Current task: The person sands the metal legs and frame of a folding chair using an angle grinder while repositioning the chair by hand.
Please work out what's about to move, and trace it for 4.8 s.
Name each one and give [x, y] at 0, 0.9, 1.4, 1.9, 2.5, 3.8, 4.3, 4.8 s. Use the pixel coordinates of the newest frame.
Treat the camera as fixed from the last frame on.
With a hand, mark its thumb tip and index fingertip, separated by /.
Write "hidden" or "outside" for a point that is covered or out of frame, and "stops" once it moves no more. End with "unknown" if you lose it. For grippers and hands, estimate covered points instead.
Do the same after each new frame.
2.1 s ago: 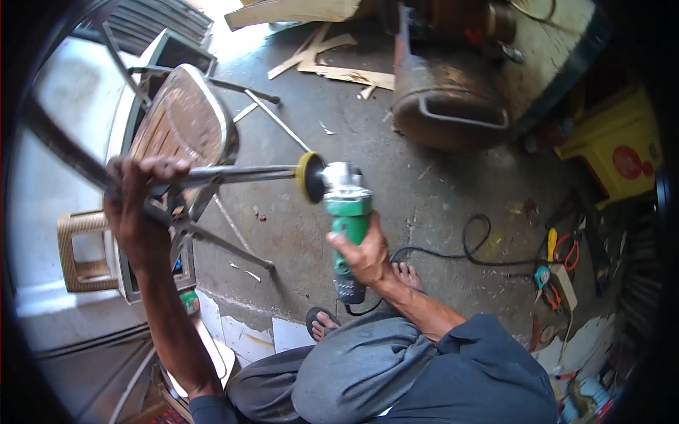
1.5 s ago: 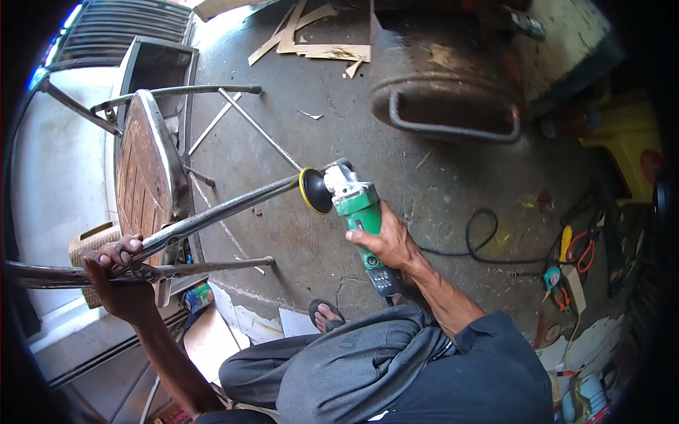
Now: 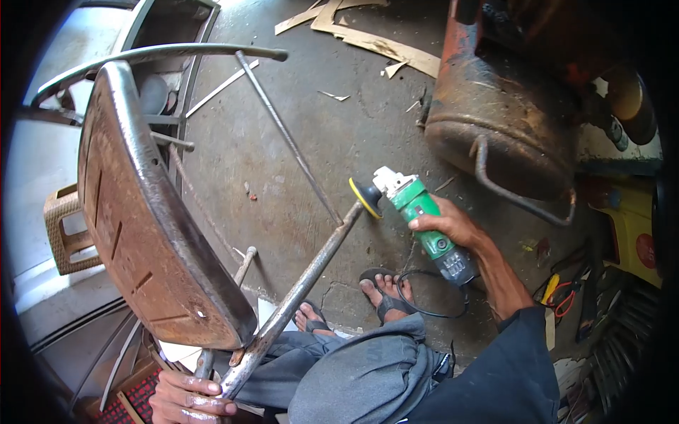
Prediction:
rusty metal folding chair: [149, 217] [151, 247] [151, 252] [150, 243] [148, 210] [123, 143] [123, 151] [118, 147]
green angle grinder: [420, 215] [423, 221] [418, 213] [432, 234] [411, 256] [333, 224] [322, 208] [314, 201]
left hand: outside outside outside outside [114, 373]/[135, 368] [57, 235]/[63, 253] [57, 238]/[64, 255] [50, 224]/[56, 242]
right hand: [413, 226]/[409, 210] [412, 221]/[413, 222] [405, 209]/[408, 220] [428, 235]/[422, 235] [400, 269]/[413, 243] [317, 236]/[337, 214] [302, 217]/[317, 205] [297, 213]/[313, 201]

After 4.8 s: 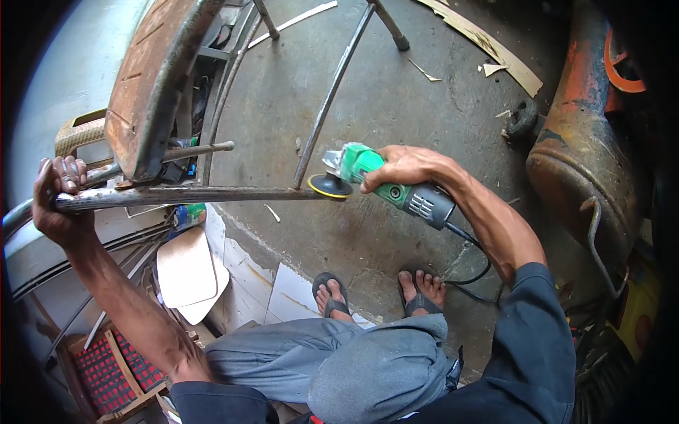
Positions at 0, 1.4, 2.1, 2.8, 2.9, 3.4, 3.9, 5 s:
rusty metal folding chair: [157, 69] [149, 58] [146, 57] [193, 23] outside outside outside outside
green angle grinder: [387, 183] [377, 214] [366, 253] [419, 276] [419, 281] [345, 232] [350, 235] [337, 209]
left hand: [48, 165]/[54, 188] [42, 142]/[43, 170] [40, 139]/[43, 166] [71, 74]/[96, 71] unknown
right hand: [369, 192]/[382, 181] [361, 223]/[380, 199] [347, 268]/[373, 238] [402, 282]/[422, 248] [401, 294]/[417, 257] [331, 242]/[328, 216] [334, 250]/[339, 203] [327, 206]/[328, 210]

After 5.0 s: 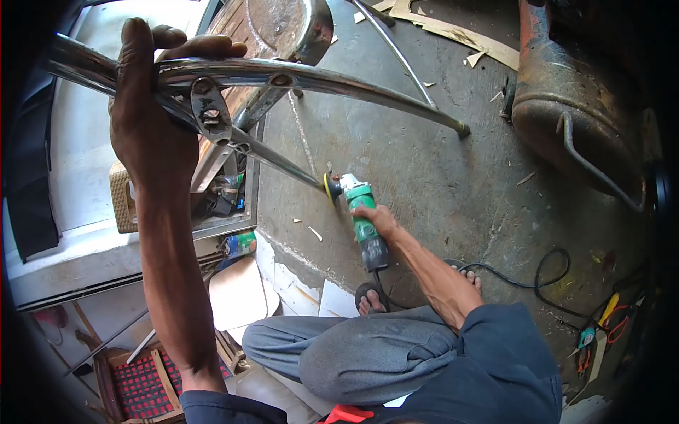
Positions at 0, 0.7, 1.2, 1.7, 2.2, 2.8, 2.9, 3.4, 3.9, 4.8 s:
rusty metal folding chair: [260, 53] [269, 50] [283, 45] [267, 56] [247, 107] [225, 84] [223, 83] [220, 89] [218, 95] [211, 117]
green angle grinder: [364, 214] [363, 214] [391, 226] [407, 226] [419, 232] [428, 229] [425, 231] [403, 203] [398, 206] [359, 207]
left hand: [130, 47]/[183, 42] [134, 19]/[184, 19] unknown
right hand: [353, 211]/[357, 217] [354, 214]/[356, 214] [383, 226]/[381, 231] [402, 220]/[396, 230] [414, 226]/[407, 235] [424, 224]/[418, 231] [420, 225]/[414, 233] [392, 203]/[393, 196] [380, 213]/[397, 193] [373, 203]/[334, 165]

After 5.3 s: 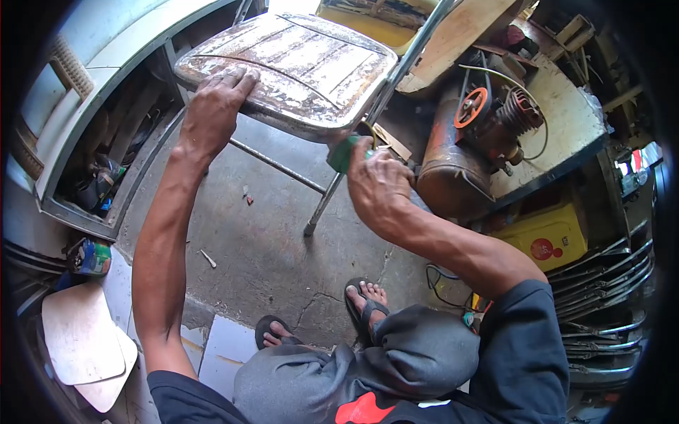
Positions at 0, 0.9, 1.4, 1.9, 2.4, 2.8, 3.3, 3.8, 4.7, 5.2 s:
rusty metal folding chair: [292, 69] [284, 69] [334, 79] [341, 80] [343, 85] [344, 84] [336, 87] stops
green angle grinder: [366, 170] [378, 153] [403, 181] [375, 193] [301, 187] [383, 184] [293, 168] [378, 170] [362, 162] [384, 185]
left hand: [231, 92]/[250, 72] [235, 92]/[249, 76] [338, 100]/[333, 96] [292, 139]/[281, 77] [279, 131]/[286, 76] [258, 101]/[287, 77] [256, 106]/[281, 81] stops
right hand: [368, 176]/[370, 142] [385, 163]/[391, 132] [411, 190]/[415, 169] [365, 205]/[386, 187] [296, 202]/[315, 176] [374, 194]/[397, 176] [272, 176]/[284, 169] [360, 173]/[370, 160] [343, 154]/[349, 131] [373, 194]/[388, 188]

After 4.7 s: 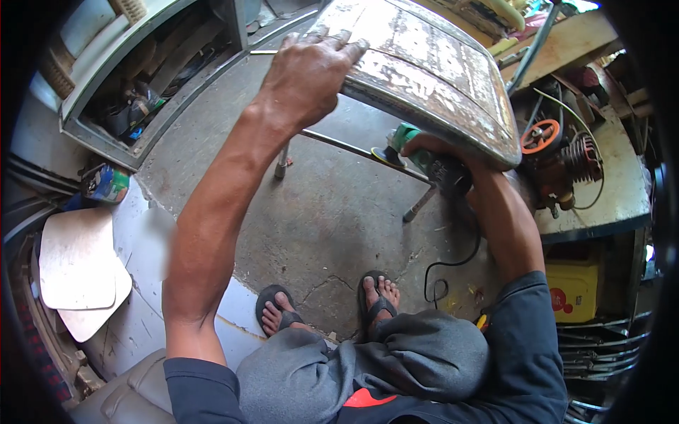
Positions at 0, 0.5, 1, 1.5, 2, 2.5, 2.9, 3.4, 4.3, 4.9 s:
rusty metal folding chair: [422, 72] [429, 71] [461, 106] [458, 104] [422, 100] [360, 95] [352, 95] [355, 93] [367, 93] [366, 80]
green angle grinder: [422, 157] [436, 187] [385, 202] [392, 211] [407, 228] [390, 229] [346, 234] [347, 236] [328, 229] [314, 208]
left hand: [331, 59]/[362, 41] [332, 64]/[362, 43] [370, 111]/[385, 83] [371, 84]/[355, 48] outside outside outside outside outside outside
right hand: [406, 143]/[417, 121] [423, 193]/[439, 191] [378, 218]/[402, 197] [388, 230]/[409, 206] [398, 239]/[408, 222] [387, 225]/[374, 226] [336, 221]/[332, 227] [337, 226]/[330, 224] [310, 203]/[311, 189] [301, 213]/[316, 188]

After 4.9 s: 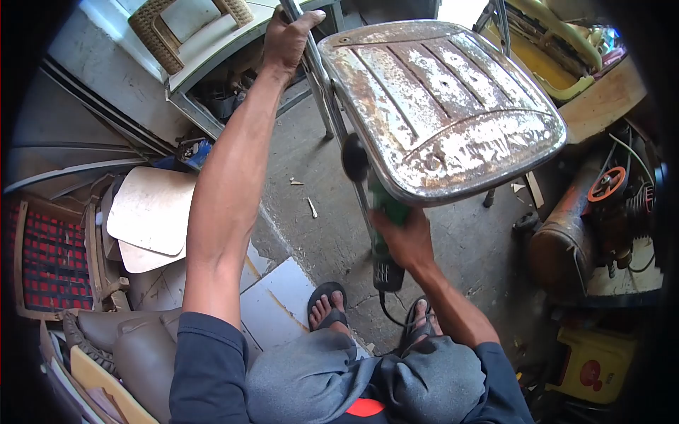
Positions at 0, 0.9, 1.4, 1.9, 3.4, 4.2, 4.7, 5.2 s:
rusty metal folding chair: [440, 106] [440, 101] [445, 103] [448, 102] [495, 79] [501, 76] [558, 116] [568, 139]
green angle grinder: [385, 214] [352, 196] [371, 211] [396, 232] [480, 208] [482, 230] [487, 245] [480, 260]
left hand: [317, 13]/[307, 18] [319, 10]/[319, 22] [323, 14]/[319, 20] [316, 8]/[311, 20] [389, 8]/[380, 10] [391, 0]/[375, 5] [488, 45]/[422, 14] [477, 34]/[450, 73]
right hand: [372, 214]/[391, 198] [359, 212]/[373, 167] [371, 229]/[390, 189] [392, 246]/[413, 216] [476, 210]/[481, 209] [479, 226]/[480, 224] [484, 240]/[487, 245] [481, 251]/[480, 255]

